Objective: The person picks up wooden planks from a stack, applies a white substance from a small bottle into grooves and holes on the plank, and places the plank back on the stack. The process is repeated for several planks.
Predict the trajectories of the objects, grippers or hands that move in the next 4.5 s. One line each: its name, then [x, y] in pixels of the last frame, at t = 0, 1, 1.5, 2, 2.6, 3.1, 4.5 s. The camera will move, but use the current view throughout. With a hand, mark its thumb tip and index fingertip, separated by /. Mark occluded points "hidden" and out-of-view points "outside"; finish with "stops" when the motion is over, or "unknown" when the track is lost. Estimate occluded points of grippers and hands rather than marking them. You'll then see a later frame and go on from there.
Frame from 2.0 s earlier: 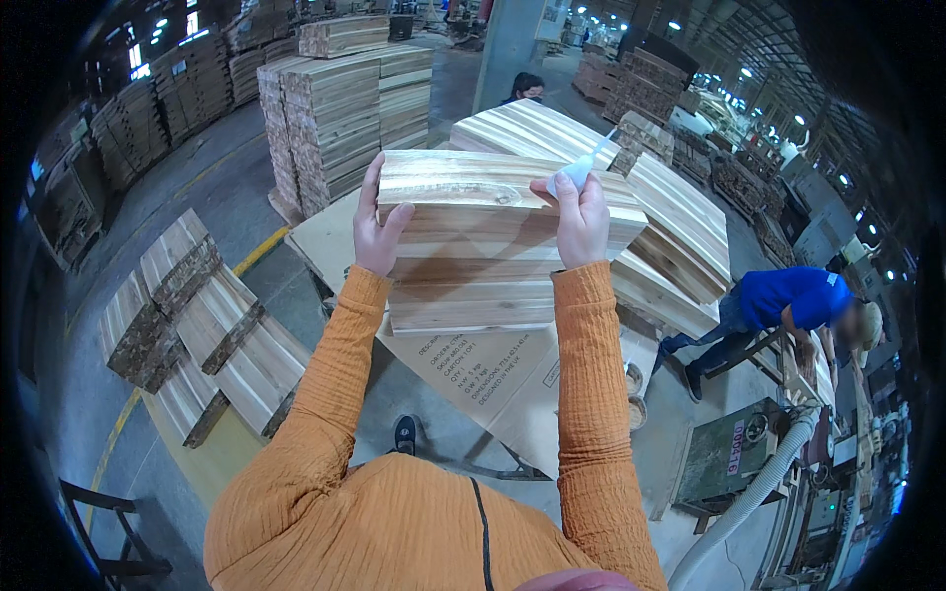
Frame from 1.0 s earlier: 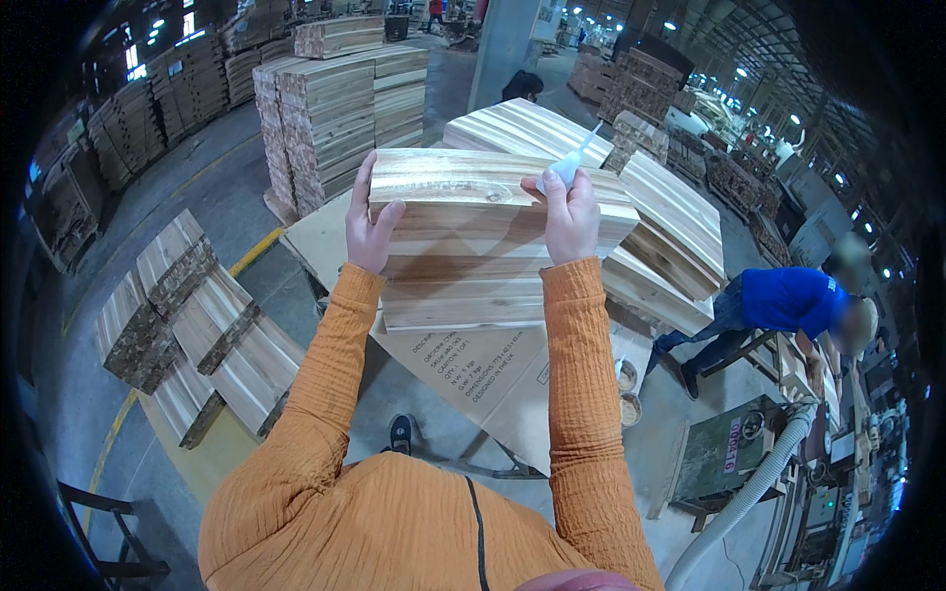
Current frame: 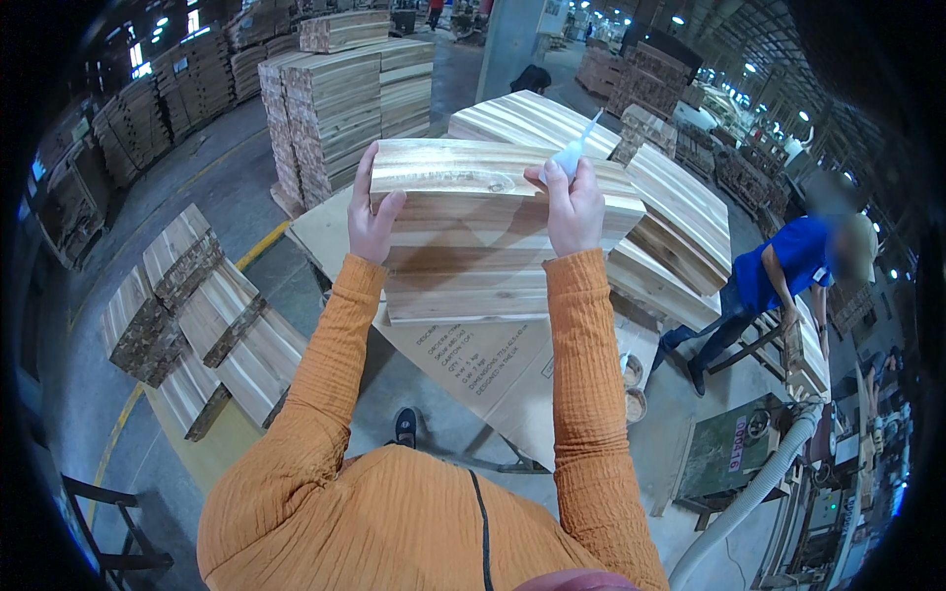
small white glue bottle: [565, 161] [566, 160] [565, 163] [552, 178] [536, 181] [533, 177] [527, 188]
right hand: [556, 161]/[552, 169] [556, 161]/[552, 166] [556, 161]/[552, 168] [537, 182]/[544, 193] [523, 184]/[524, 183] [520, 181]/[522, 178] [514, 192]/[517, 188]

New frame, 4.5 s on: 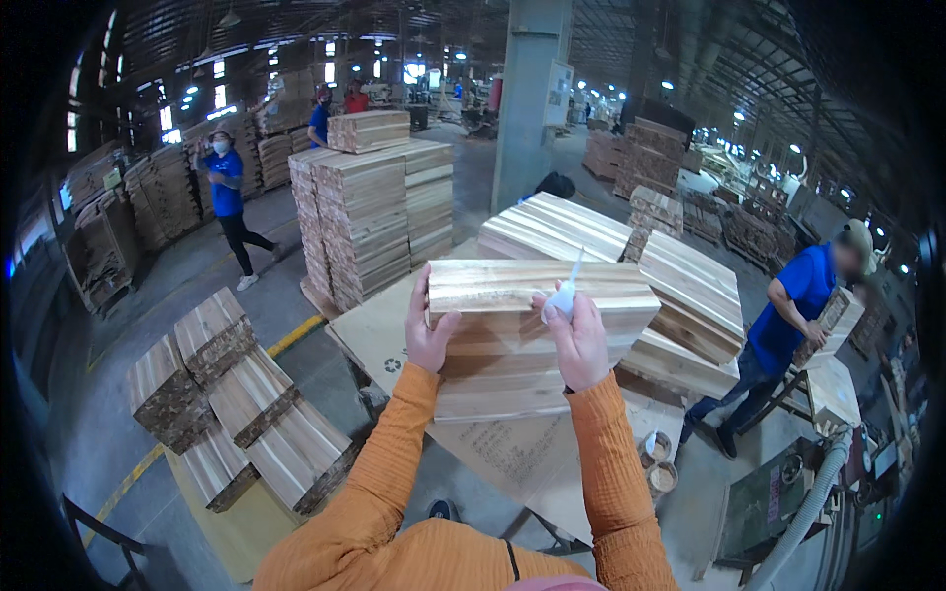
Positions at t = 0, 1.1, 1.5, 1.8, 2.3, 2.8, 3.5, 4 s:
small white glue bottle: [560, 301] [568, 296] [565, 303] [572, 305] [569, 302] [568, 300] [608, 267] [587, 279]
right hand: [551, 307]/[552, 302] [558, 303]/[557, 304] [556, 310]/[556, 297] [563, 310]/[561, 295] [560, 309]/[558, 299] [563, 305]/[560, 303] [616, 254]/[605, 259] [594, 258]/[591, 277]

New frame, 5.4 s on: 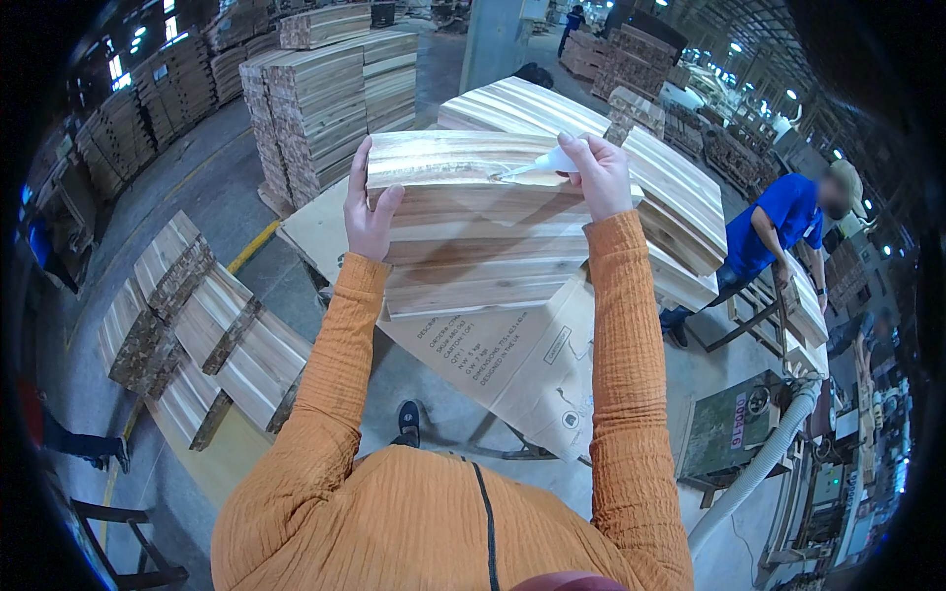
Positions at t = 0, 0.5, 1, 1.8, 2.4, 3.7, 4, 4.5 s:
bundle of wooden planks with a dark knot: [488, 218] [488, 219] [486, 219] [489, 216] [472, 216] [488, 240] [512, 255] [517, 299]
small white glue bottle: [559, 160] [557, 159] [554, 157] [577, 144] [659, 385] [594, 422] stops
right hand: [566, 134]/[562, 157] [563, 133]/[563, 158] [563, 133]/[559, 155] [591, 121]/[579, 140] [661, 388]/[661, 382] [626, 390]/[615, 386] [679, 284]/[643, 275] [666, 231]/[637, 252]

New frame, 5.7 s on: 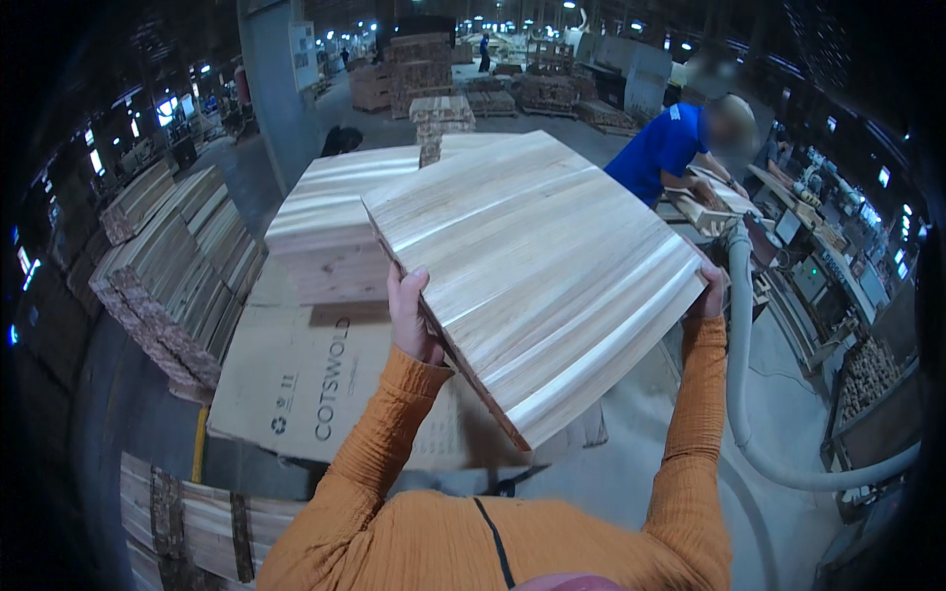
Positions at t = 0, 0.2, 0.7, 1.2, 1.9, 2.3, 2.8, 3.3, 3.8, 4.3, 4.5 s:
bundle of wooden planks with a dark knot: [540, 273] [554, 240] [551, 208] [526, 159] [512, 153] stops
bundle of wooden planks with chalk marks: [328, 199] [328, 199] [328, 199] [328, 199] [355, 201] [346, 212] [351, 235] [359, 361] [401, 428] [394, 352] [394, 345]
left hand: [418, 272]/[423, 250] [445, 230]/[453, 218] [458, 173]/[461, 166] [446, 145]/[443, 145] [289, 205]/[273, 205] [274, 223]/[284, 229] [271, 253]/[287, 253] [253, 451]/[265, 422] [274, 501]/[284, 463] [338, 444]/[270, 404] [348, 439]/[288, 416]
right hand: [708, 265]/[682, 238] [695, 242]/[674, 221] [669, 197]/[651, 187] [609, 156]/[603, 155] [513, 237]/[502, 243] [426, 194]/[432, 193] [434, 233]/[428, 222] [497, 376]/[469, 337] [548, 325]/[516, 320] [546, 260]/[517, 259] [579, 271]/[571, 271]

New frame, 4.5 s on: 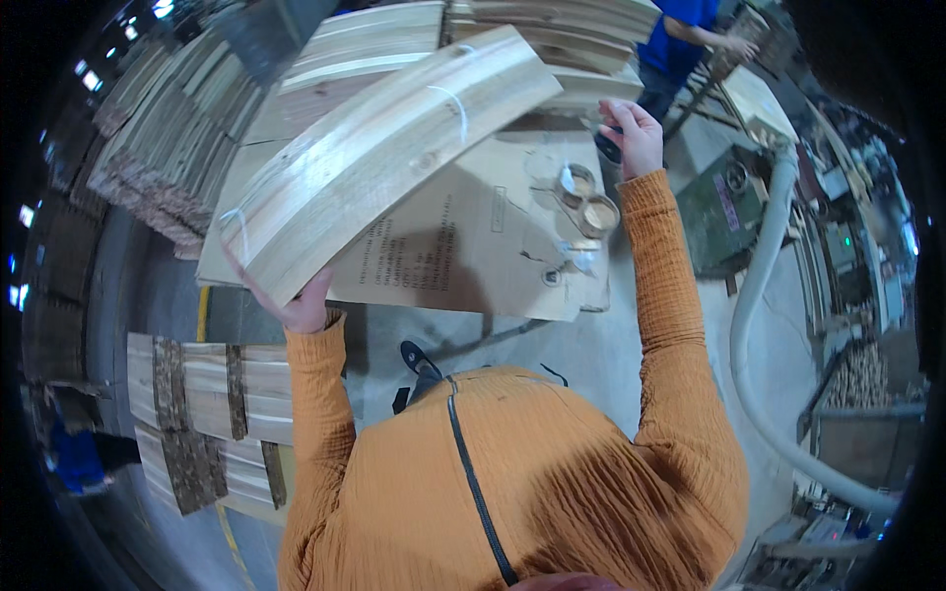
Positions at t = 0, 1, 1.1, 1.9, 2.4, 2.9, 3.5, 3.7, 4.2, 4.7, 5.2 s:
bundle of wooden planks with chalk marks: [381, 160] [355, 129] [346, 127] [320, 114] [336, 115] [338, 113] [341, 117] [342, 118] [342, 117] [354, 123] [362, 129]
left hand: [315, 263]/[251, 241] [331, 218]/[219, 193] [321, 213]/[215, 189] [266, 170]/[205, 157] [278, 177]/[208, 164] [279, 186]/[210, 167] [287, 191]/[212, 172] [286, 191]/[213, 172] [279, 187]/[211, 170] [280, 186]/[211, 173] [274, 216]/[212, 197]
right hand: [611, 107]/[601, 105] [607, 213]/[610, 209] [604, 194]/[609, 191] [263, 79]/[268, 76] [203, 142]/[203, 136] [234, 136]/[204, 149] [238, 134]/[208, 152] [243, 124]/[215, 142] [298, 88]/[267, 96] [598, 100]/[593, 90] [602, 217]/[606, 214]

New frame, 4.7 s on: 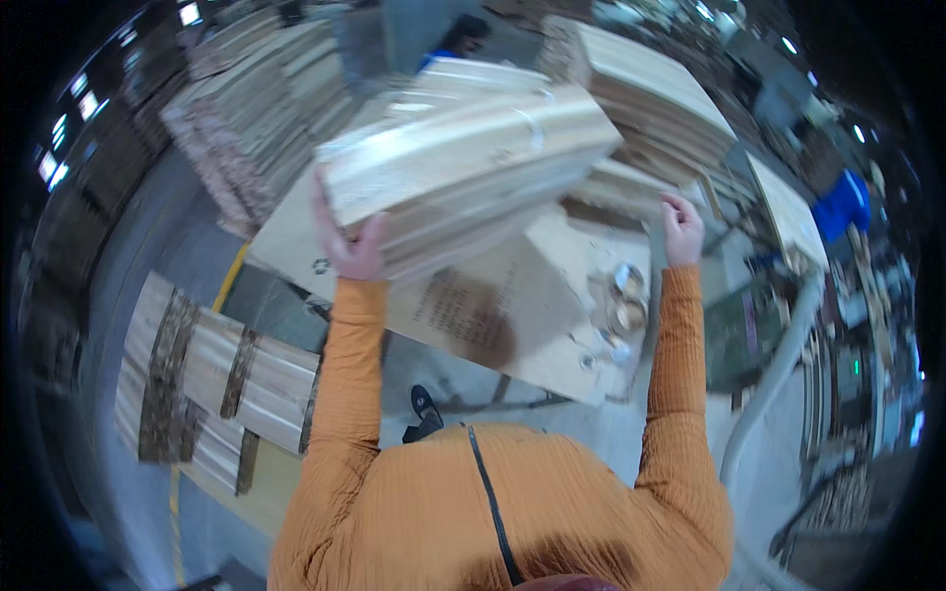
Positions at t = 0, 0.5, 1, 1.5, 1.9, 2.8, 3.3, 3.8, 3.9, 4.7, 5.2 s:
small white glue bottle: [619, 350] [619, 350] [619, 350] [619, 350] [619, 350] [619, 350] [619, 350] [619, 350] [621, 351] [483, 108] [400, 113]
left hand: [385, 207]/[321, 167] [374, 233]/[313, 189] [399, 233]/[326, 183] [412, 240]/[330, 183] [414, 239]/[328, 185] [409, 230]/[328, 178] [400, 223]/[329, 171] [352, 199]/[318, 174] [349, 201]/[320, 177] [385, 201]/[321, 158] [397, 212]/[325, 165]
right hand: [666, 209]/[664, 199] [639, 314]/[643, 312] [645, 273]/[650, 271] [480, 118]/[482, 117] [419, 137]/[412, 132] [450, 145]/[410, 128] [624, 159]/[604, 148] [643, 362]/[654, 348] [620, 365]/[635, 349] [491, 124]/[487, 110] [397, 103]/[401, 106]

